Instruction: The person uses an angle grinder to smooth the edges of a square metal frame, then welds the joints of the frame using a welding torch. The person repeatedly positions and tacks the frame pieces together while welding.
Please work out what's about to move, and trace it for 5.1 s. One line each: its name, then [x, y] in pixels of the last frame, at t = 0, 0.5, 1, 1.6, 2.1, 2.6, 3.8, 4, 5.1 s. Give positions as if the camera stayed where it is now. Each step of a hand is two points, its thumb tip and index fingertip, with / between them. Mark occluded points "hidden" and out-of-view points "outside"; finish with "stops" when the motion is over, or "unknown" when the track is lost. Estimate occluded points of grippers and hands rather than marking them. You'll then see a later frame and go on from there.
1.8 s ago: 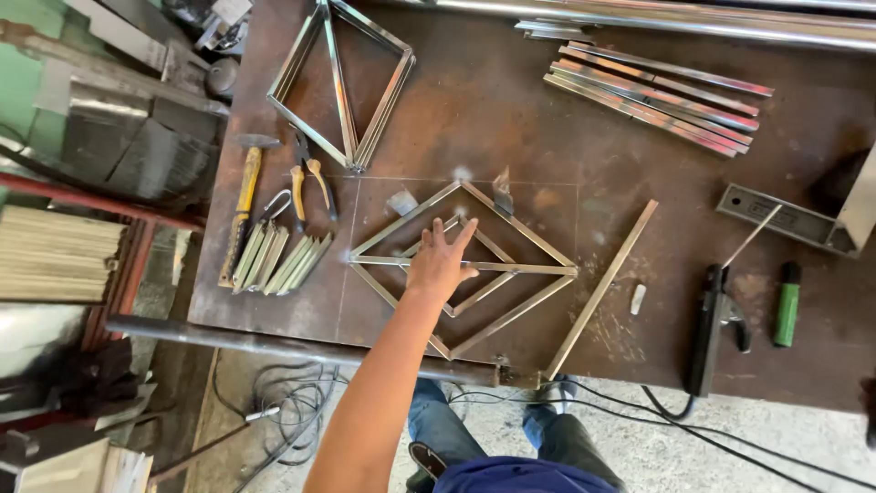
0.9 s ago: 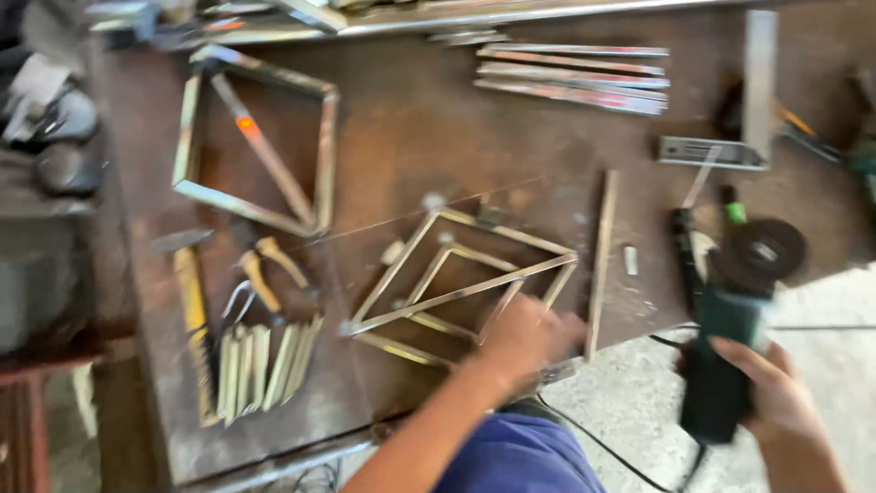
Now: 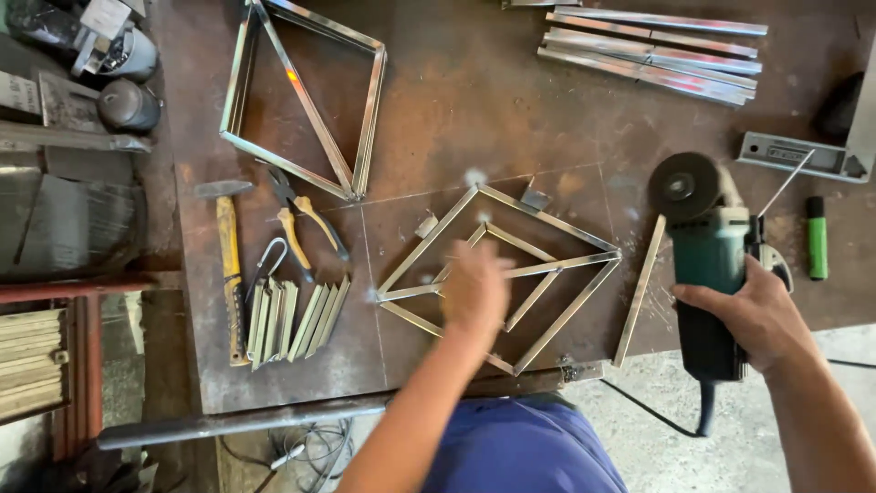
green angle grinder: [706, 263] [662, 263] [632, 263] [622, 259] [612, 252] [611, 249] [630, 258] [627, 256] [619, 254]
short mitred steel tube: [461, 251] [519, 222] [544, 214] [539, 210] [543, 213] [542, 214] [548, 215] [548, 212] [541, 222]
left hand: [516, 272]/[496, 263] [512, 236]/[507, 232] [540, 225]/[536, 231] [536, 227]/[534, 228] [542, 233]/[534, 234] [541, 232]/[535, 235] [539, 233]/[531, 223] stops
right hand: [683, 294]/[702, 268] [639, 301]/[674, 264] [606, 297]/[651, 260] [602, 292]/[646, 256] [598, 287]/[638, 244] [596, 285]/[641, 240] [623, 291]/[664, 235] [623, 291]/[663, 231] [619, 290]/[653, 225]

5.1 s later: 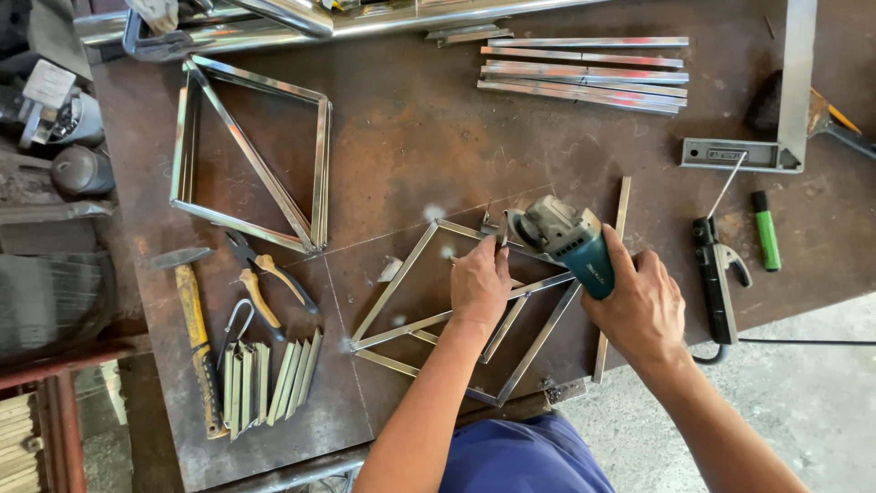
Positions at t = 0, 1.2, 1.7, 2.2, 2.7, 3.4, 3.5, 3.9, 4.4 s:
green angle grinder: [584, 259] [583, 258] [631, 278] [645, 282] [639, 282] [634, 284] [634, 283] [612, 278] [610, 275]
short mitred steel tube: [500, 242] [497, 240] [427, 260] [423, 280] stops
short mitred steel tube: [476, 263] [476, 263] [476, 263] [476, 263] [486, 272] [494, 255] [507, 260] [513, 263] [506, 243]
left hand: [504, 253]/[498, 241] [502, 252]/[499, 244] [427, 276]/[425, 280] [467, 253]/[450, 279] [472, 258]/[464, 278] [495, 254]/[490, 267] [508, 262]/[503, 265] [516, 261]/[517, 256] [509, 254]/[512, 255]
right hand: [591, 293]/[610, 227] [587, 293]/[605, 227] [619, 313]/[655, 248] [628, 318]/[664, 254] [625, 321]/[662, 257] [621, 322]/[656, 257] [620, 322]/[655, 255] [597, 314]/[633, 254] [590, 315]/[620, 251]

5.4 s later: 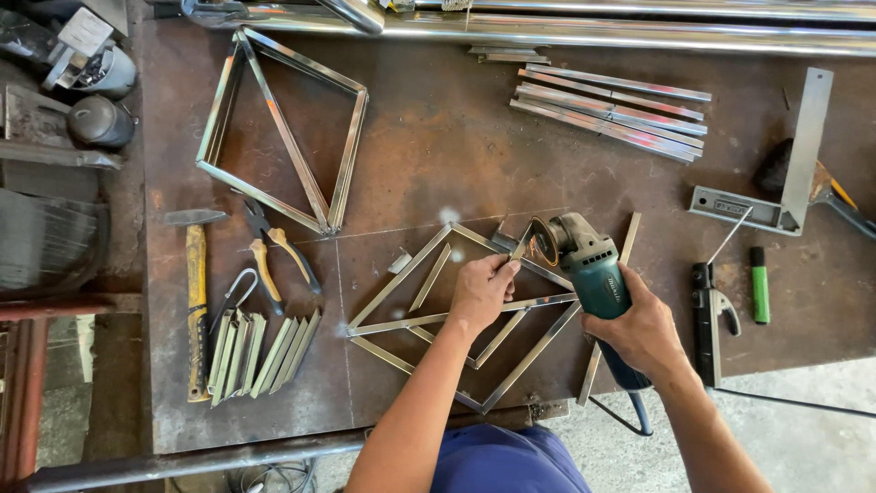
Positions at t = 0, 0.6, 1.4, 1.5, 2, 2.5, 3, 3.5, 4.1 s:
green angle grinder: [600, 288] [598, 288] [594, 292] [593, 292] [591, 289] [586, 284] [587, 284] [584, 278] [647, 312]
short mitred steel tube: [516, 253] [516, 254] [507, 251] [506, 251] [508, 249] [508, 249] [508, 248] [510, 249] [507, 274]
left hand: [518, 266]/[518, 266] [516, 267]/[516, 267] [507, 259]/[509, 275] [508, 258]/[509, 279] [507, 259]/[509, 266] [507, 259]/[508, 264] [506, 255]/[507, 259] [509, 259]/[510, 262] [509, 291]/[494, 291]
right hand: [575, 323]/[613, 267] [575, 323]/[611, 267] [574, 329]/[609, 274] [573, 329]/[608, 273] [571, 324]/[606, 269] [566, 318]/[602, 263] [564, 319]/[602, 264] [565, 313]/[602, 258] [611, 331]/[635, 309]

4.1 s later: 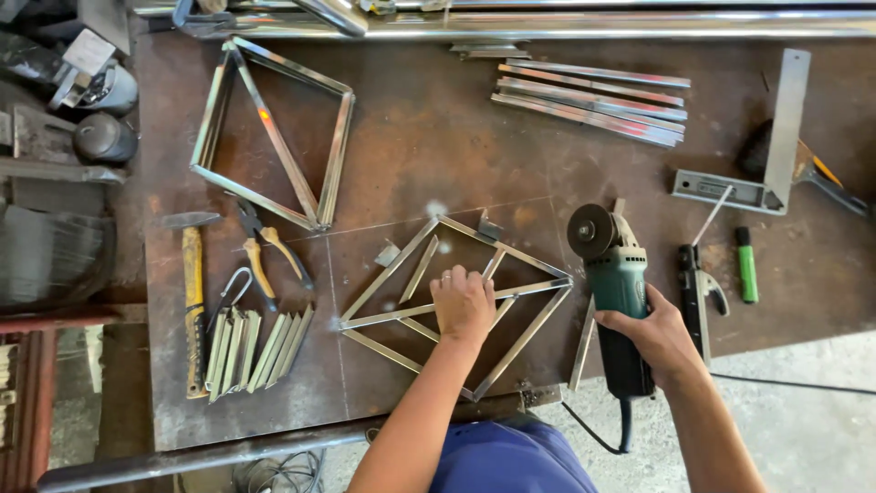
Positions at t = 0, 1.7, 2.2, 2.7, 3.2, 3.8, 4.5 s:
green angle grinder: [617, 296] [792, 319] stops
short mitred steel tube: [419, 268] [415, 259] [412, 278] [412, 278] [420, 280] [443, 263] [440, 268]
short mitred steel tube: [490, 268] [466, 268] [472, 268] [475, 253] [490, 265] stops
left hand: [490, 284]/[477, 285] [412, 283]/[403, 280] [462, 280]/[457, 278] [456, 309]/[461, 313] [416, 305]/[412, 309] [434, 278]/[434, 280] [432, 283]/[434, 280]
right hand: [587, 317]/[611, 295] [757, 272]/[753, 267] [514, 298]/[517, 282] [483, 275]/[485, 261] [492, 276]/[495, 259] [491, 267]/[497, 259] [499, 270]/[495, 261]

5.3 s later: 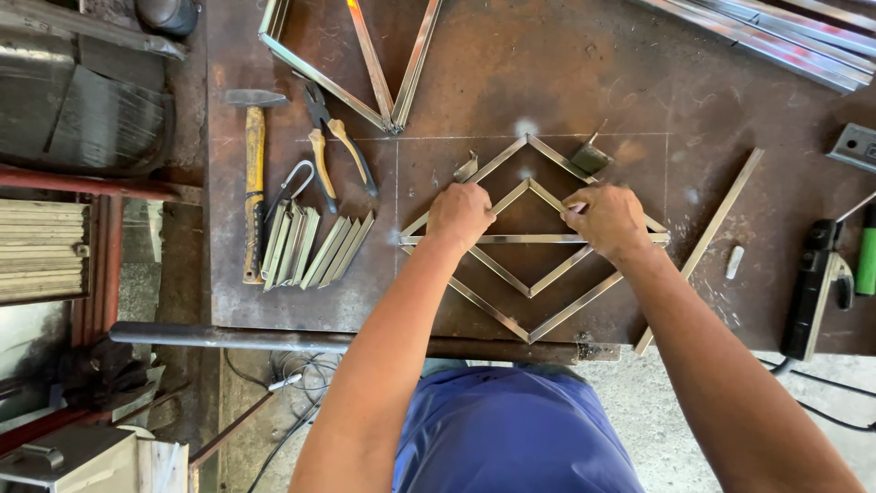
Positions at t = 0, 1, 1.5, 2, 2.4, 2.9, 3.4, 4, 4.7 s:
short mitred steel tube: [502, 204] [516, 216] stops
left hand: [489, 210]/[489, 215] [465, 214]/[469, 213] [555, 238]/[565, 208] [576, 271]/[584, 237] [576, 269]/[572, 213] [582, 282]/[576, 186] [568, 271]/[565, 175] [574, 263]/[563, 176] [577, 267]/[566, 174]
right hand: [568, 217]/[566, 205] [590, 212]/[583, 203] [629, 213]/[627, 198] [625, 269]/[633, 236] [599, 289]/[640, 249] [570, 320]/[624, 273] [567, 320]/[612, 287] [563, 322]/[607, 290] [552, 324]/[609, 288]

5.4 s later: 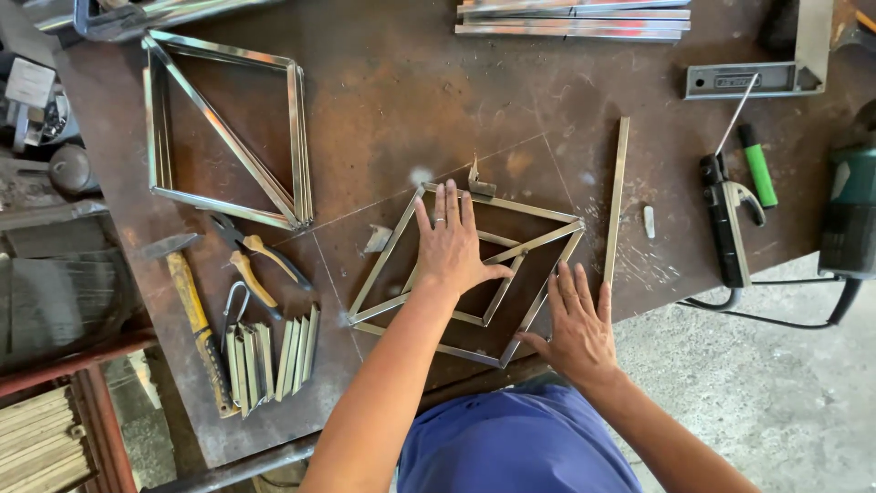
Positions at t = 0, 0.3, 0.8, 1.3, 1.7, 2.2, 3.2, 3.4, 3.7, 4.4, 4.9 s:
left hand: [510, 274]/[464, 196] [507, 277]/[458, 200] [470, 340]/[406, 256] [430, 344]/[377, 270] [432, 341]/[378, 269] [432, 342]/[378, 268] [500, 320]/[450, 232] [506, 299]/[456, 209] [492, 271]/[457, 223] [488, 258]/[458, 222] [502, 240]/[494, 215]
right hand: [519, 341]/[554, 277] [520, 341]/[551, 277] [535, 324]/[544, 231] [550, 301]/[527, 203] [550, 293]/[522, 201] [546, 297]/[520, 203] [546, 301]/[519, 204] [547, 303]/[522, 205] [550, 301]/[517, 209] [548, 299]/[509, 212] [545, 300]/[521, 205]

